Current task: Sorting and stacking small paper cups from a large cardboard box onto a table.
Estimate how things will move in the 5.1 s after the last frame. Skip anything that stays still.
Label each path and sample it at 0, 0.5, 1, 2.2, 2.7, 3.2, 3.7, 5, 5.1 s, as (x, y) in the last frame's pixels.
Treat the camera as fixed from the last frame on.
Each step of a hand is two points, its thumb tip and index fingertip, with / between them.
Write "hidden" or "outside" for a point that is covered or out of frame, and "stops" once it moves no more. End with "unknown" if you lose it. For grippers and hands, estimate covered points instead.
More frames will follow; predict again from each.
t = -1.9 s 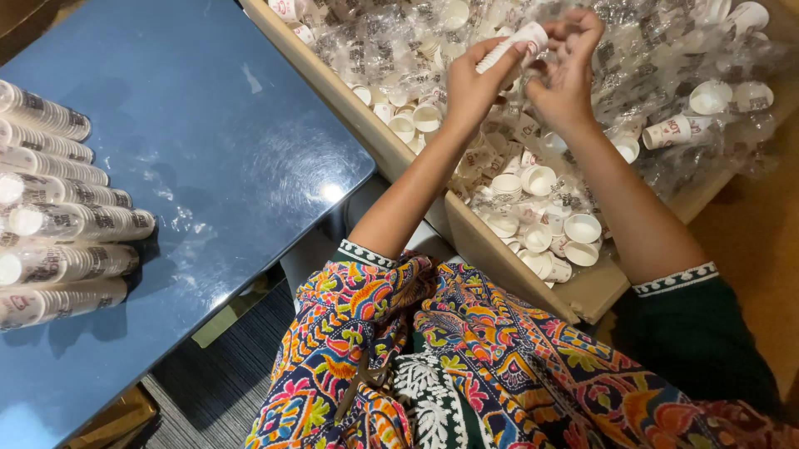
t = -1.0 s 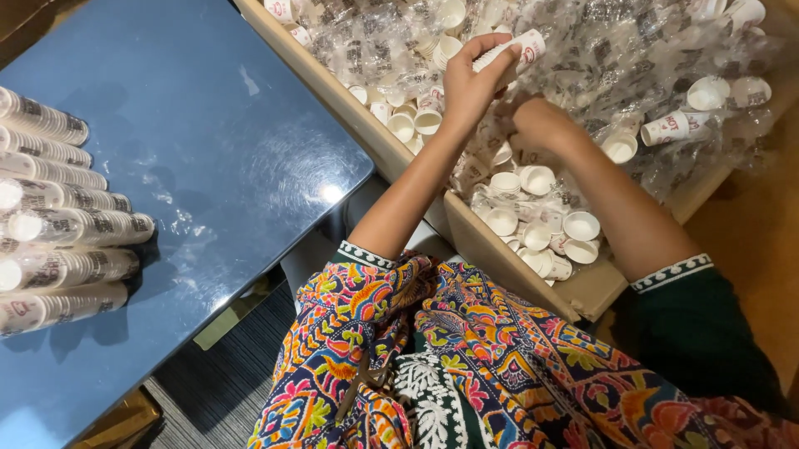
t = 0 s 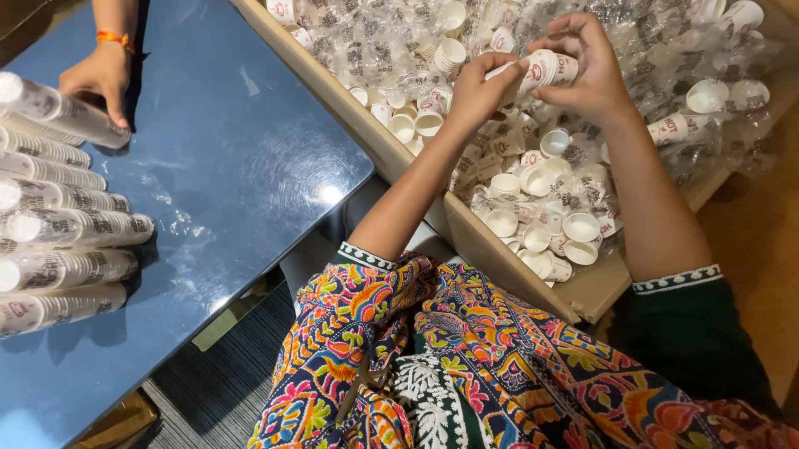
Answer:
stack of white paper cups: (531, 71) (537, 90) (513, 57) (532, 73) (527, 70) (526, 77) (532, 70) (496, 107) (499, 96)
left hand: (523, 61)/(520, 65) (547, 110)/(530, 105) (518, 50)/(516, 67) (533, 67)/(522, 77) (524, 62)/(514, 67) (519, 67)/(513, 90) (520, 67)/(519, 84) (509, 98)/(500, 104) (505, 92)/(500, 97)
right hand: (533, 91)/(556, 35) (569, 53)/(554, 10) (527, 135)/(505, 129) (570, 41)/(560, 40) (518, 140)/(519, 126) (550, 41)/(551, 29) (589, 13)/(585, 10) (529, 68)/(542, 68) (534, 65)/(541, 64)

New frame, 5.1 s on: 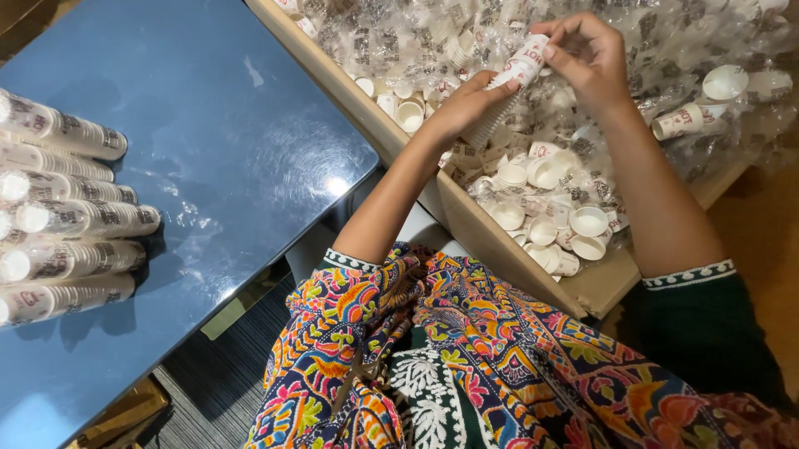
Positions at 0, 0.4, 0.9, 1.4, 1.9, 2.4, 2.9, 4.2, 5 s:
stack of white paper cups: (508, 87) (503, 78) (508, 98) (509, 88) (507, 77) (504, 86) (511, 73) (508, 109) (502, 123)
small white paper cup: hidden hidden hidden hidden hidden (543, 62) (530, 43) hidden hidden
left hand: (514, 83)/(509, 89) (506, 66)/(501, 61) (516, 80)/(513, 88) (512, 75)/(506, 71) (500, 61)/(503, 69) (506, 75)/(498, 83) (508, 70)/(507, 75) (515, 97)/(507, 87) (519, 108)/(504, 109)
right hand: (545, 54)/(552, 53) (544, 71)/(536, 58) (520, 83)/(530, 75) (576, 32)/(563, 48) (492, 165)/(487, 149) (531, 75)/(532, 45) (549, 49)/outside (540, 33)/(531, 49) (520, 55)/(507, 55)

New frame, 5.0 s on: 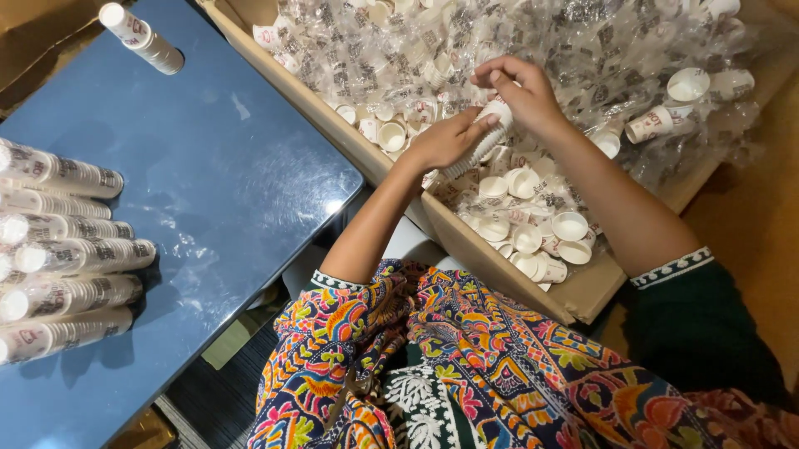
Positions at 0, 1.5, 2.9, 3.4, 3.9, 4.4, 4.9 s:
stack of white paper cups: (481, 135) (478, 128) (476, 113) (476, 114) (475, 103) (482, 107) (478, 111)
clear printed plastic sleeve: hidden hidden (547, 53) (528, 41) (523, 35) (532, 34) (510, 37)
left hand: (495, 120)/(483, 121) (491, 99)/(488, 107) (475, 76)/(502, 103) (474, 80)/(494, 107) (469, 73)/(488, 101) (480, 81)/(477, 121) (487, 90)/(462, 129)
right hand: (491, 71)/(479, 72) (589, 31)/(596, 30) (497, 95)/(496, 85) (522, 43)/(522, 45) (525, 36)/(519, 37) (534, 35)/(536, 37) (513, 49)/(520, 50)

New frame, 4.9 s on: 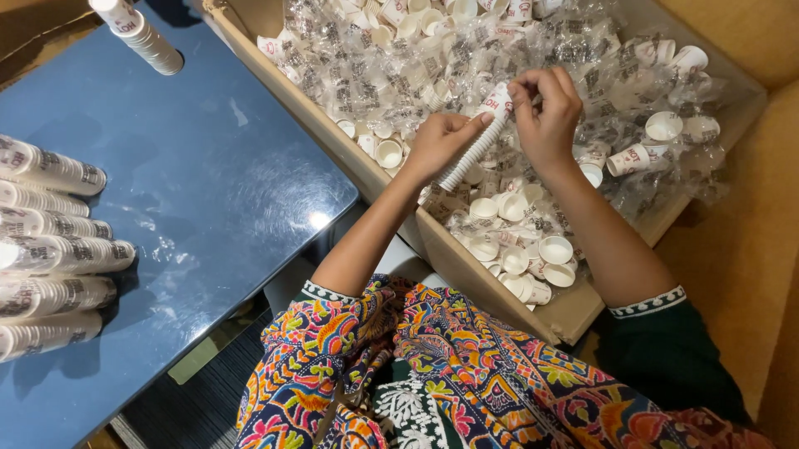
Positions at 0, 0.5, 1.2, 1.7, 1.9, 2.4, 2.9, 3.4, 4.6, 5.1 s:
stack of white paper cups: (477, 137) (466, 132) (447, 107) (465, 87) (471, 80) (487, 105) (479, 109) (462, 123) (481, 115) (473, 115)
clear printed plastic sleeve: (512, 72) (495, 69) (452, 57) (466, 71) (471, 72) (486, 100) (479, 109) (462, 123) (481, 115) (473, 117)
left hand: (487, 118)/(460, 152) (474, 102)/(467, 131) (424, 79)/(429, 58) (435, 87)/(433, 87) (446, 91)/(442, 91) (470, 111)/(467, 109) (493, 141)/(489, 130) (500, 154)/(497, 148) (482, 130)/(493, 108) (463, 137)/(478, 115)
right hand: (513, 83)/(520, 85) (480, 110)/(488, 108) (449, 165)/(463, 98) (475, 136)/(484, 85) (486, 118)/(496, 82) (497, 114)/(515, 103) (499, 118)/(519, 92) (513, 111)/(513, 99) (502, 121)/(515, 118) (486, 132)/(491, 129)

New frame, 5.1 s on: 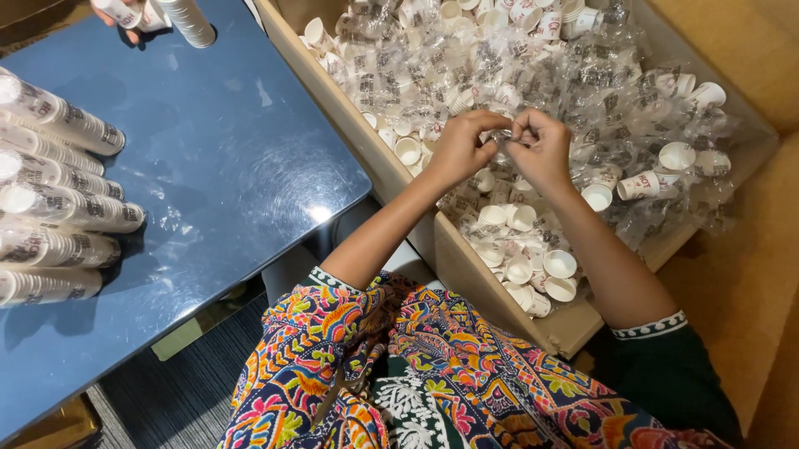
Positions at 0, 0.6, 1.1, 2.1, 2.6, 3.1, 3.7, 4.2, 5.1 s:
stack of white paper cups: (502, 122) (503, 126) (503, 114) (511, 119) (515, 111) (515, 115) (523, 122) (485, 150) outside
clear printed plastic sleeve: (502, 125) (499, 126) (500, 112) (511, 119) (513, 110) (515, 115) (523, 122) (485, 150) outside
left hand: (489, 143)/(508, 123) (475, 127)/(489, 102) (472, 103)/(476, 82) (510, 124)/(509, 99) (495, 115)/(489, 94) (510, 130)/(508, 115) (512, 132)/(510, 126) (478, 117)/(499, 125) outside
right hand: (511, 141)/(518, 139) (513, 156)/(505, 105) (496, 146)/(505, 107) (517, 135)/(518, 98) (533, 125)/(535, 90) (511, 128)/(527, 100) (507, 135)/(528, 107) (499, 152)/(494, 115) (532, 123)/(547, 100)

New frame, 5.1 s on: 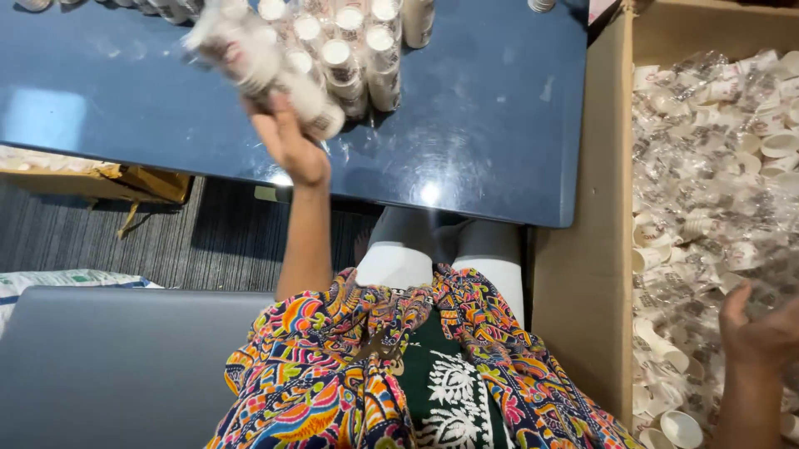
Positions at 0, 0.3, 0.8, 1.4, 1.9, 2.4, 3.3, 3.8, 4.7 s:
stack of white paper cups: (275, 77) (248, 90) (234, 105) hidden hidden hidden hidden hidden hidden
clear printed plastic sleeve: (275, 77) (248, 90) (234, 105) hidden hidden hidden hidden hidden hidden
small white paper cup: hidden hidden hidden hidden (763, 265) (731, 277) (718, 288) (710, 293) (711, 275)
left hand: (276, 99)/(248, 71) (273, 112)/(223, 95) (265, 153)/(213, 128) (727, 217)/(792, 194) (768, 280)/(765, 256) (746, 291)/(738, 273) (729, 299)/(729, 279) (723, 307)/(723, 287) (721, 283)/(721, 276)
right hand: (753, 296)/(793, 290) (743, 290)/(779, 289) (705, 294)/(725, 285) (631, 294)/(642, 275) (754, 292)/(783, 290) outside (748, 326)/(742, 319) (714, 306)/(719, 314) (676, 383)/(687, 381)

